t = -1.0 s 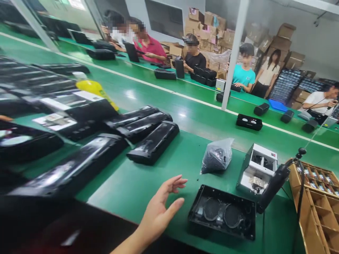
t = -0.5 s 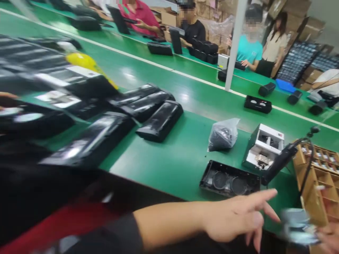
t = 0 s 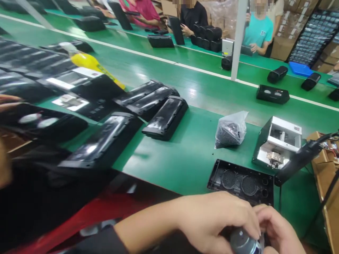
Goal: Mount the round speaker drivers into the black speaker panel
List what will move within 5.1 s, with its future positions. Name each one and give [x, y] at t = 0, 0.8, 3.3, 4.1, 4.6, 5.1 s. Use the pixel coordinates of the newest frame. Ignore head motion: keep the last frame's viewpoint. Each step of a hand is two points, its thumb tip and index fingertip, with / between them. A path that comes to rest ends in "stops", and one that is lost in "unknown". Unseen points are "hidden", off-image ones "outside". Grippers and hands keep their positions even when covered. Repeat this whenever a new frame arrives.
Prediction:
round silver speaker driver: [247, 242] [249, 181] [253, 190] [250, 183] [249, 180] [247, 177]
round silver speaker driver: hidden hidden hidden [217, 165] [232, 183] [231, 185]
left hand: outside/[261, 252] [233, 206]/[234, 163] [279, 245]/[294, 187] [220, 177]/[219, 162] [230, 192]/[230, 179] [231, 200]/[235, 177]
right hand: [269, 253]/[253, 228] [258, 199]/[254, 181] unknown

